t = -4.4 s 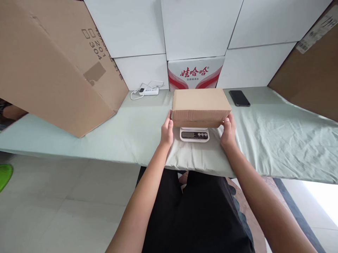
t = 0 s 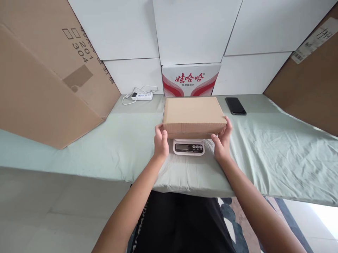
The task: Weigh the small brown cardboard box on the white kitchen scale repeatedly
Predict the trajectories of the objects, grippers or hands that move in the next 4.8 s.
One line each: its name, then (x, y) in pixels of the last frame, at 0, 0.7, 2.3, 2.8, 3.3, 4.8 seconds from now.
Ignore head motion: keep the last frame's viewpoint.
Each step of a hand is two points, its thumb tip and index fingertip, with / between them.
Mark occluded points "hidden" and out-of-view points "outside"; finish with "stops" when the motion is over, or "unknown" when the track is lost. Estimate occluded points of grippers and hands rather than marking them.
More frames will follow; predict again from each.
small brown cardboard box: (194, 117) (193, 118) (191, 101) (189, 103) (189, 103) (195, 117)
left hand: (165, 129)/(165, 125) (158, 128)/(161, 122) unknown
right hand: (210, 135)/(224, 116) (219, 133)/(231, 115) (205, 110)/(212, 97) (204, 111)/(210, 97) (205, 111)/(210, 98) (210, 134)/(225, 114)

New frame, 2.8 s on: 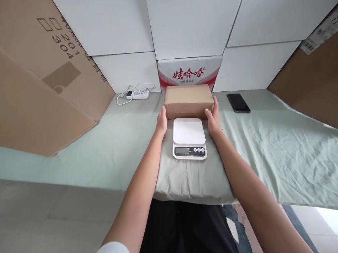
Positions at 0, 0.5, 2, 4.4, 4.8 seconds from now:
small brown cardboard box: (189, 101) (189, 101) (195, 118) (191, 98) (192, 108)
left hand: (161, 106)/(168, 104) (162, 104)/(168, 103) (158, 134)/(167, 121) (166, 106)/(171, 100) (158, 120)/(165, 108)
right hand: (205, 110)/(212, 95) (206, 110)/(212, 96) (213, 136)/(230, 114) (208, 109)/(216, 92) (213, 125)/(227, 101)

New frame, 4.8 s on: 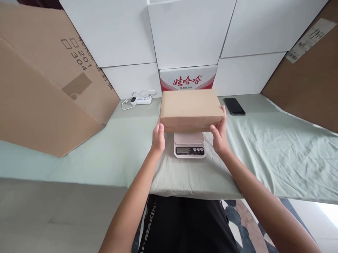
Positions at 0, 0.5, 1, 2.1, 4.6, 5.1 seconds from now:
small brown cardboard box: (191, 110) (195, 119) (194, 120) (194, 120) (190, 106) (190, 105)
left hand: (160, 121)/(166, 111) (162, 133)/(171, 123) (163, 133)/(169, 122) (163, 131)/(163, 120) (168, 109)/(170, 106) unknown
right hand: (210, 125)/(222, 104) (214, 135)/(225, 117) (214, 134)/(223, 116) (220, 131)/(224, 116) (203, 112)/(211, 100) (203, 112)/(212, 99)

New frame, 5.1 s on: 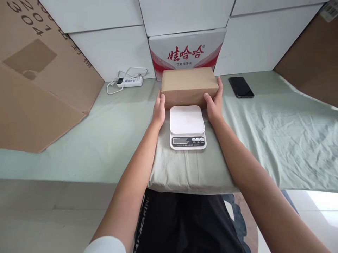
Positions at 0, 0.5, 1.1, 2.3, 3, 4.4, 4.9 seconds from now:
small brown cardboard box: (189, 87) (189, 87) (189, 87) (189, 87) (196, 92) (192, 106) (193, 98)
right hand: (204, 95)/(216, 77) (202, 95)/(216, 76) (202, 94)/(222, 75) (201, 95)/(211, 79) (217, 110)/(239, 80) (259, 108)/(254, 95) (224, 112)/(232, 87)

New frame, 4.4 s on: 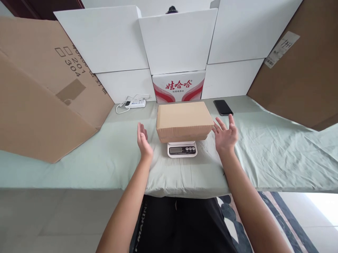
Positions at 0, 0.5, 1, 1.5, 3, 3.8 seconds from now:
small brown cardboard box: (184, 122) (184, 116) (183, 106) (182, 109) (184, 121) (183, 122)
left hand: (139, 131)/(138, 122) (151, 129)/(160, 117) (157, 109)/(165, 107) (148, 111)/(154, 108) (154, 135)/(164, 127) (148, 137)/(155, 126)
right hand: (230, 123)/(229, 113) (205, 126)/(210, 109) (196, 111)/(202, 99) (199, 111)/(206, 102) (200, 133)/(210, 116) (207, 131)/(209, 116)

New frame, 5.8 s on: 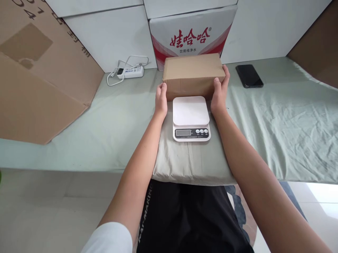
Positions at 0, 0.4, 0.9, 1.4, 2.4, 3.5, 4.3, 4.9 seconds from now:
small brown cardboard box: (193, 76) (193, 76) (193, 77) (193, 77) (194, 76) (201, 94) stops
left hand: (162, 82)/(166, 82) (165, 81)/(167, 78) (167, 81)/(170, 76) (168, 82)/(170, 78) (166, 83)/(169, 79) (167, 117)/(169, 97) (165, 116)/(163, 98) (165, 116)/(167, 99)
right hand: (216, 79)/(221, 65) (216, 79)/(223, 63) (213, 80)/(222, 66) (213, 80)/(220, 67) (213, 81)/(218, 68) (226, 110)/(240, 86) (232, 108)/(243, 88) (234, 108)/(239, 88)

